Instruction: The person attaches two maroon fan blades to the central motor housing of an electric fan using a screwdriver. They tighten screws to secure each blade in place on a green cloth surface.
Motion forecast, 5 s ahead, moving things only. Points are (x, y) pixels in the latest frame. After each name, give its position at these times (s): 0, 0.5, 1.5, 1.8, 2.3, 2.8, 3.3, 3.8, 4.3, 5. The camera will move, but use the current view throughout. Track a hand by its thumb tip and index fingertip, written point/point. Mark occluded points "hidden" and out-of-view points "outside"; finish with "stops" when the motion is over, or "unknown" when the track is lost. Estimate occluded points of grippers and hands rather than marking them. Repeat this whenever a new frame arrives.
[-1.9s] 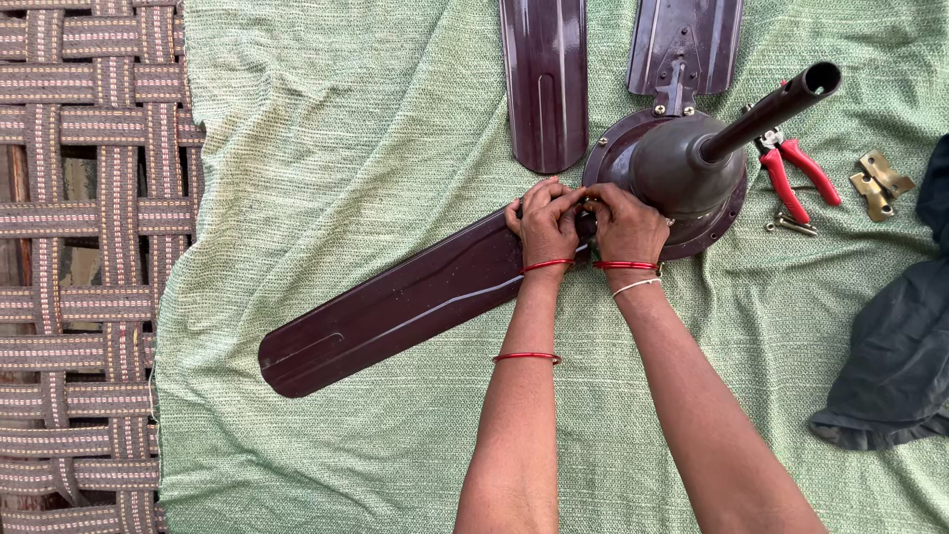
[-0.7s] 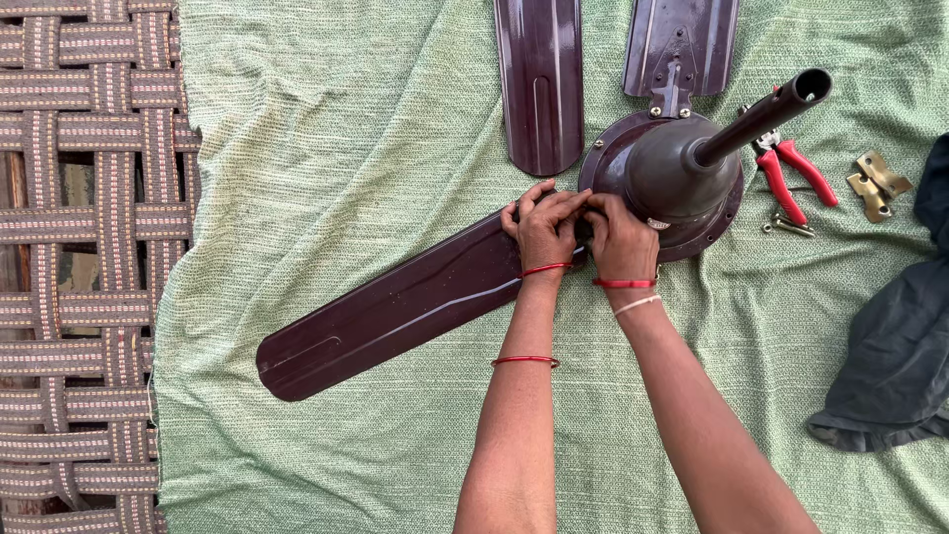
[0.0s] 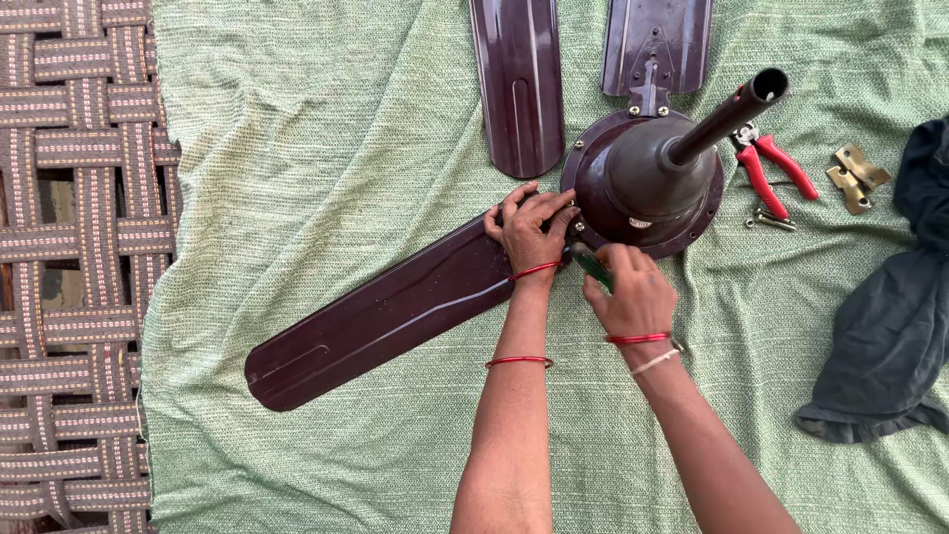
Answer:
green-handled screwdriver: (593, 268) (653, 236) (629, 202) (626, 201) (616, 194) (617, 182) (612, 175) (601, 167) (611, 163) (603, 158)
right hand: (589, 277)/(603, 257) (657, 238)/(691, 216) (623, 203)/(655, 180) (613, 203)/(647, 180) (591, 197)/(619, 171) (585, 191)/(615, 161) (597, 165)/(629, 151) (580, 183)/(587, 156) (606, 163)/(602, 136) (583, 169)/(585, 148)

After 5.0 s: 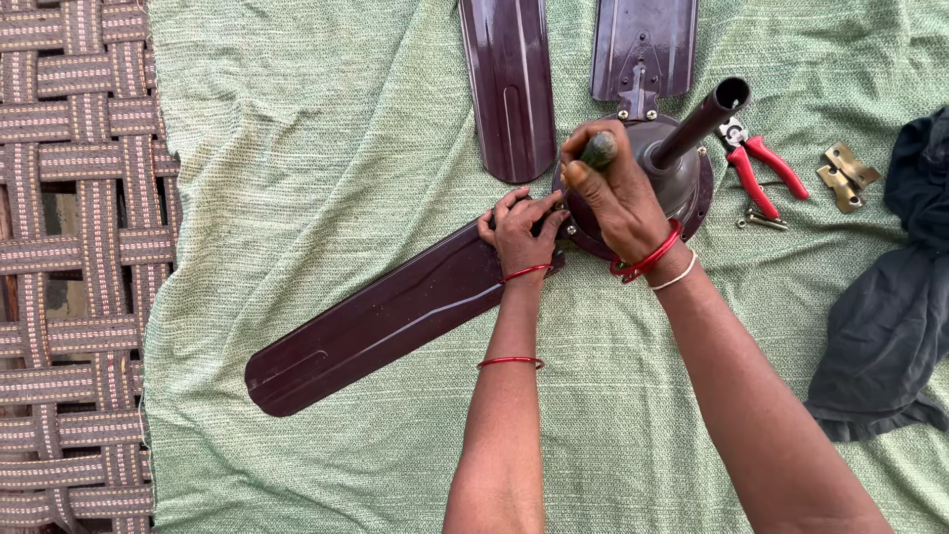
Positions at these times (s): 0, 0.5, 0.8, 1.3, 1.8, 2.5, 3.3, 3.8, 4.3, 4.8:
green-handled screwdriver: (590, 160) (594, 169) (606, 172) (586, 178) (591, 185) (581, 169) (590, 182) (599, 180) (580, 170) (598, 181)
right hand: (571, 172)/(573, 150) (564, 187)/(576, 166) (578, 185)/(588, 168) (551, 194)/(589, 161) (560, 204)/(568, 177) (578, 187)/(585, 150) (574, 194)/(583, 166) (572, 202)/(586, 178) (577, 188)/(573, 155) (555, 202)/(580, 164)

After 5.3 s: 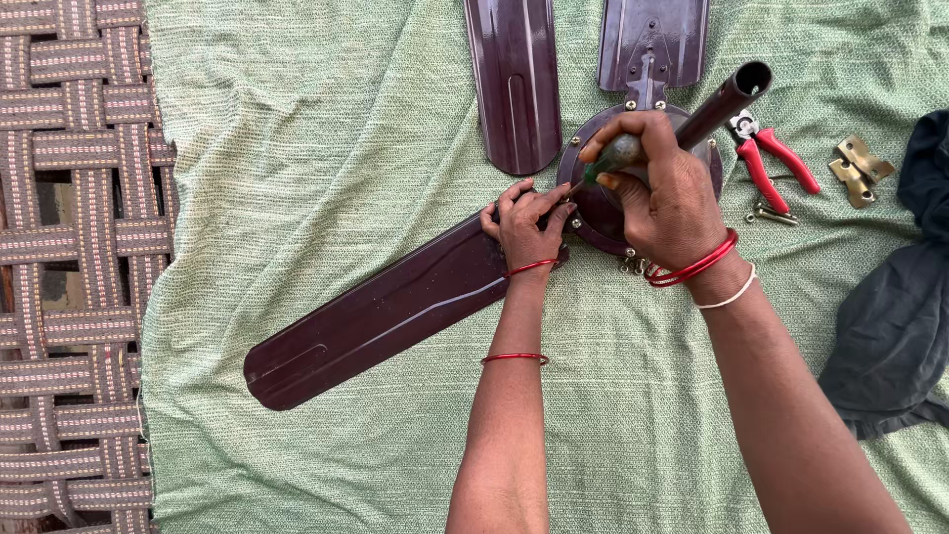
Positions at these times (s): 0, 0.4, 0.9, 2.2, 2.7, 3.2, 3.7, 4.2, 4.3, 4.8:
green-handled screwdriver: (605, 163) (600, 176) (610, 162) (587, 183) (604, 166) (614, 169) (611, 173) (611, 175) (606, 178) (620, 161)
right hand: (611, 169)/(607, 132) (560, 195)/(590, 160) (601, 168)/(592, 132) (564, 203)/(572, 173) (586, 188)/(581, 154) (593, 180)/(600, 154) (572, 178)/(592, 156) (560, 190)/(588, 161) (566, 199)/(580, 157) (607, 169)/(607, 149)

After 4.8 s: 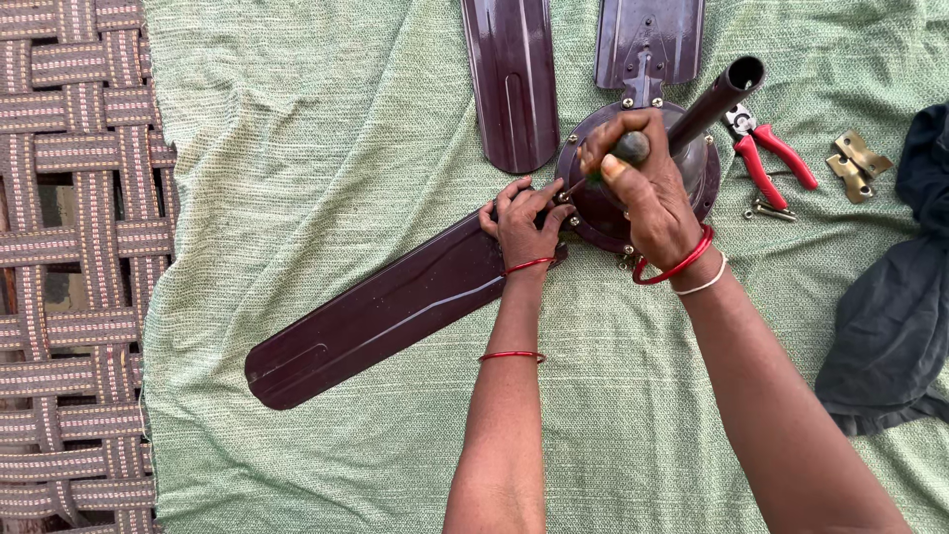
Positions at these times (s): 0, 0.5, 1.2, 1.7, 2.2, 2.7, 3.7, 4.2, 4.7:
green-handled screwdriver: (615, 159) (620, 157) (606, 166) (602, 233) (600, 319) stops
left hand: (575, 207)/(563, 184) (575, 208)/(561, 178) (576, 207)/(569, 185) (569, 202)/(568, 191) (564, 199)/(566, 195) (562, 203)/(569, 202) (568, 193)/(567, 193) stops
right hand: (603, 166)/(603, 147) (599, 151)/(615, 133) (588, 172)/(596, 155) (581, 251)/(594, 226) (583, 223)/(581, 200) (570, 214)/(572, 199) (578, 207)/(583, 195) stops

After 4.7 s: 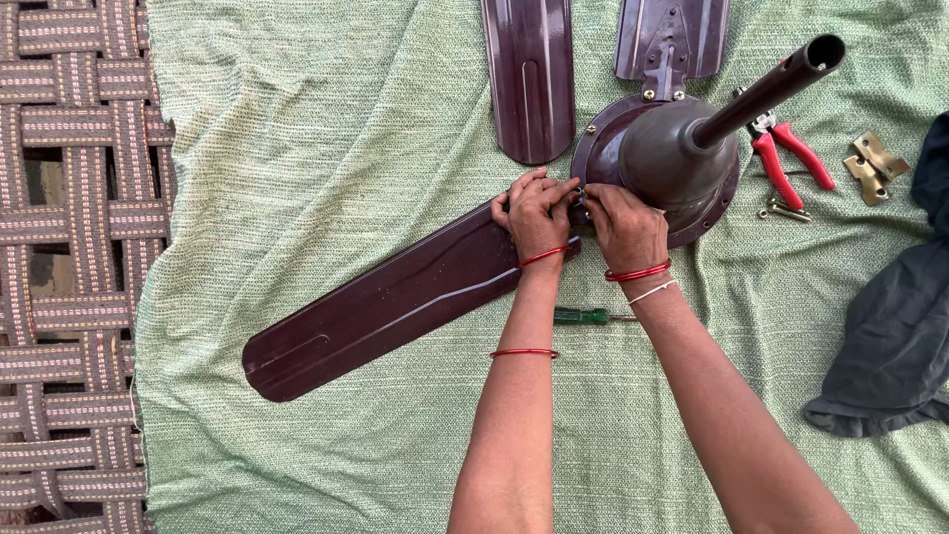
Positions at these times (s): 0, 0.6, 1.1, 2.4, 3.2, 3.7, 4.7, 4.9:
green-handled screwdriver: (608, 316) (608, 316) (608, 316) (608, 316) (608, 316) (608, 316) (718, 232) (679, 213)
left hand: (572, 191)/(580, 184) (555, 192)/(576, 182) (553, 197)/(576, 183) (563, 189)/(580, 180) (573, 193)/(585, 183) (580, 193)/(584, 184) stops
right hand: (587, 201)/(591, 189) (582, 198)/(583, 190) (590, 197)/(588, 193) (589, 198)/(582, 189) (588, 193)/(596, 186) (591, 209)/(596, 197) (705, 236)/(751, 207) (667, 216)/(703, 193)

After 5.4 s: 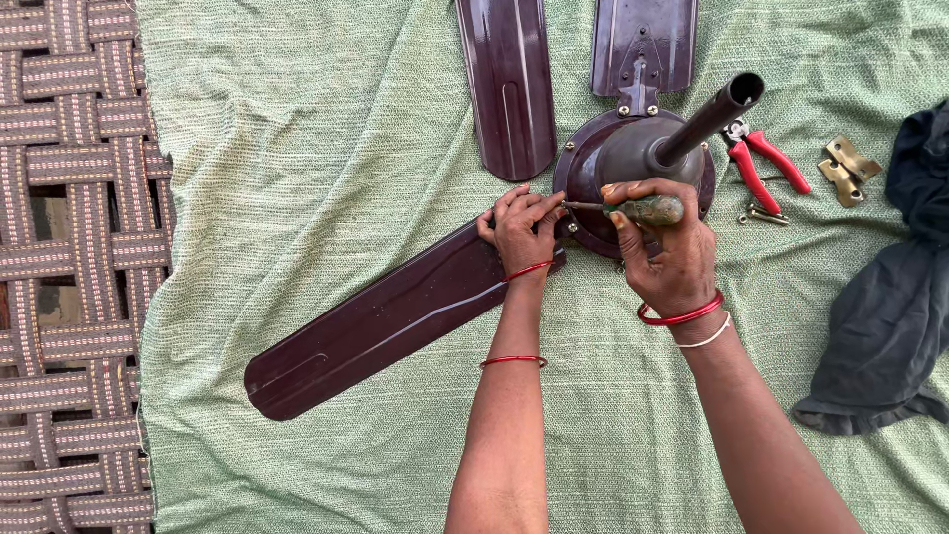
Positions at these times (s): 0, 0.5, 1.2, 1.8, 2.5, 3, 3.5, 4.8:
green-handled screwdriver: (626, 209) (617, 197) (606, 191) (603, 172) (611, 174) (618, 174) (602, 173) (571, 167)
left hand: (565, 207)/(564, 197) (566, 207)/(563, 198) (564, 205)/(562, 195) (590, 262)/(547, 185) (558, 282)/(532, 182) (554, 282)/(556, 185) (567, 291)/(556, 188) (566, 193)/(558, 186)
right hand: (612, 214)/(637, 187) (598, 208)/(617, 179) (589, 202)/(601, 171) (585, 187)/(603, 154) (591, 189)/(606, 156) (595, 188)/(613, 153) (569, 198)/(603, 155) (553, 191)/(574, 147)

